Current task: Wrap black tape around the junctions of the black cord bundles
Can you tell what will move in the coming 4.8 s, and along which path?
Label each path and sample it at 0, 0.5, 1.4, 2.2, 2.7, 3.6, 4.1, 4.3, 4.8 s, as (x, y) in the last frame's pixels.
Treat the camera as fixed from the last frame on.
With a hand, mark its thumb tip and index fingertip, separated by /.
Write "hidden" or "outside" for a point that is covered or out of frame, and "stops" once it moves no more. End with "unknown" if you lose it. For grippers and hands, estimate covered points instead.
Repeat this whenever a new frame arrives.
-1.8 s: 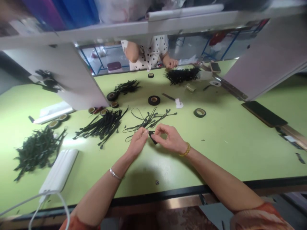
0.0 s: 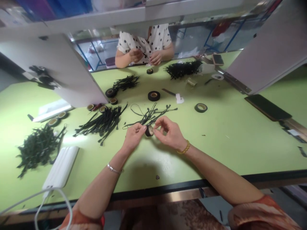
small black tape roll: (149, 131) (157, 136) (154, 125) (150, 130) (151, 128) (158, 131) (155, 126) (152, 129) (153, 127)
black cord bundle: (145, 128) (146, 128) (147, 127) (146, 127) (147, 127) (156, 138) (148, 129) (144, 127) (149, 129)
left hand: (147, 126)/(143, 133) (155, 139)/(150, 143) (147, 130)/(149, 131) (147, 125)/(144, 132) (147, 126)/(145, 135) (155, 140)/(153, 140) (146, 127)/(146, 134) (146, 124)/(145, 131) (149, 131)/(148, 139)
right hand: (153, 132)/(155, 128) (152, 134)/(154, 134) (153, 131)/(159, 126) (149, 134)/(156, 131) (153, 132)/(155, 127) (153, 132)/(155, 129) (153, 131)/(160, 126) (151, 134)/(157, 129) (159, 133)/(155, 123)

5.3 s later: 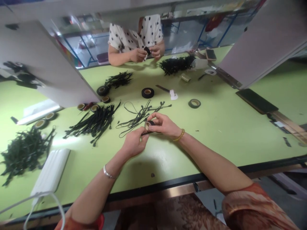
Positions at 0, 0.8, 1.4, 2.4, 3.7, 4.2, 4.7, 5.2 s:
black cord bundle: (145, 134) (140, 126) (146, 128) (142, 127) (147, 133) (151, 136) (139, 125) (141, 126)
left hand: (147, 135)/(147, 136) (141, 123)/(139, 130) (144, 131)/(145, 134) (142, 128)/(140, 132) (146, 135)/(146, 135) (150, 137)/(148, 141) (140, 123)/(140, 127) (142, 127)/(139, 129)
right hand: (148, 130)/(148, 122) (146, 131)/(149, 125) (149, 122)/(149, 118) (149, 130)/(154, 124) (144, 129)/(148, 127) (150, 124)/(158, 118) (151, 131)/(150, 125) (146, 130)/(146, 118)

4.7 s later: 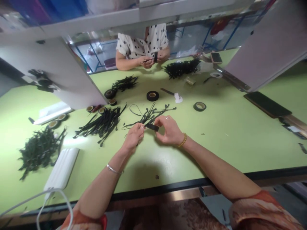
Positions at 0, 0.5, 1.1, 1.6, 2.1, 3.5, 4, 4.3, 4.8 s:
small black tape roll: (152, 127) (152, 128) (156, 134) (156, 125) (150, 128) (150, 128) (153, 131) (155, 130) (155, 125)
black cord bundle: (144, 127) (146, 127) (153, 134) (151, 131) (144, 126) (145, 127) (148, 136) (155, 136) (147, 127)
left hand: (146, 125)/(145, 129) (147, 128)/(144, 131) (153, 138)/(151, 141) (150, 133)/(149, 137) (144, 124)/(144, 129) (145, 127)/(145, 131) (152, 136)/(152, 137) (155, 139)/(152, 141) (148, 128)/(145, 134)
right hand: (156, 132)/(155, 127) (151, 132)/(151, 120) (152, 130)/(152, 128) (157, 128)/(165, 122) (153, 135)/(155, 129) (151, 132)/(157, 126) (155, 121)/(151, 121) (151, 129)/(157, 122) (156, 129)/(162, 122)

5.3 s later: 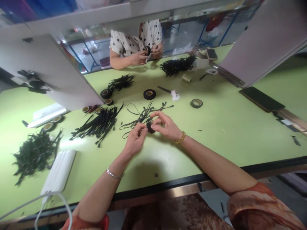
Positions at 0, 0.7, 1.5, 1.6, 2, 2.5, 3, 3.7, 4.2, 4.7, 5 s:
small black tape roll: (150, 127) (151, 127) (154, 130) (154, 131) (153, 135) (153, 137) (153, 139) hidden hidden (155, 136) (155, 136)
black cord bundle: (145, 127) (153, 134) (146, 127) (147, 127) (147, 128) (146, 130) (147, 130) (139, 134) (135, 139) (144, 133) (148, 128)
left hand: (147, 129)/(147, 131) (152, 136)/(152, 137) (145, 129)/(146, 131) (146, 129)/(146, 131) (147, 130)/(145, 137) (148, 131)/(145, 138) (147, 132)/(144, 139) (143, 124)/(143, 135) (141, 123)/(142, 133) (147, 127)/(148, 136) (147, 128)/(145, 137)
right hand: (150, 127)/(151, 118) (149, 128)/(154, 120) (147, 128)/(150, 131) (148, 130)/(150, 131) (149, 134)/(151, 134) (148, 136)/(151, 135) (145, 137)/(150, 136) (147, 134)/(147, 135) (148, 135)/(150, 135) (148, 124)/(152, 128) (151, 119)/(157, 125)

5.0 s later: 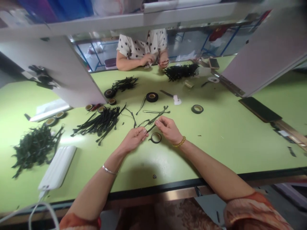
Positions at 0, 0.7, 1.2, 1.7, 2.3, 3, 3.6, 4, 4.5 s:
black cord bundle: (150, 129) (107, 119) hidden hidden hidden hidden hidden hidden hidden
thin black looped cord: (143, 125) (143, 125) (145, 126) (139, 127) (150, 125) (155, 123) stops
left hand: (149, 129)/(146, 138) (116, 118)/(112, 113) (143, 133)/(147, 129) (134, 122)/(133, 119) (151, 133)/(150, 129) (148, 128)/(147, 131) (151, 134)/(153, 134) (150, 134)/(150, 137) (146, 132)/(149, 132)
right hand: (154, 121)/(159, 126) (155, 122)/(152, 126) (149, 128)/(149, 132) (153, 123)/(152, 127) (154, 122)/(155, 121) (155, 131)/(148, 120) (158, 117)/(156, 120) (165, 110)/(163, 116) (166, 110)/(165, 118)

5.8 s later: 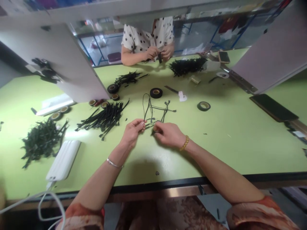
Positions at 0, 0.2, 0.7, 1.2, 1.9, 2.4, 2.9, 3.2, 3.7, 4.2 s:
small black tape roll: (156, 132) (155, 125) (151, 124) (152, 124) (151, 124) (151, 124) (150, 126) (149, 121) (150, 118) (148, 123)
thin black looped cord: (146, 111) (147, 111) (152, 117) (155, 118) (156, 119) (157, 119) (158, 121) (159, 121) (158, 120) (158, 118)
right hand: (156, 134)/(155, 133) (153, 126)/(154, 125) (152, 125)/(154, 126) (152, 125)/(155, 127) (151, 126)/(155, 126) (151, 127)/(154, 123) (151, 129)/(155, 124) (155, 126)/(157, 125) (156, 127)/(158, 129) (171, 112)/(170, 110)

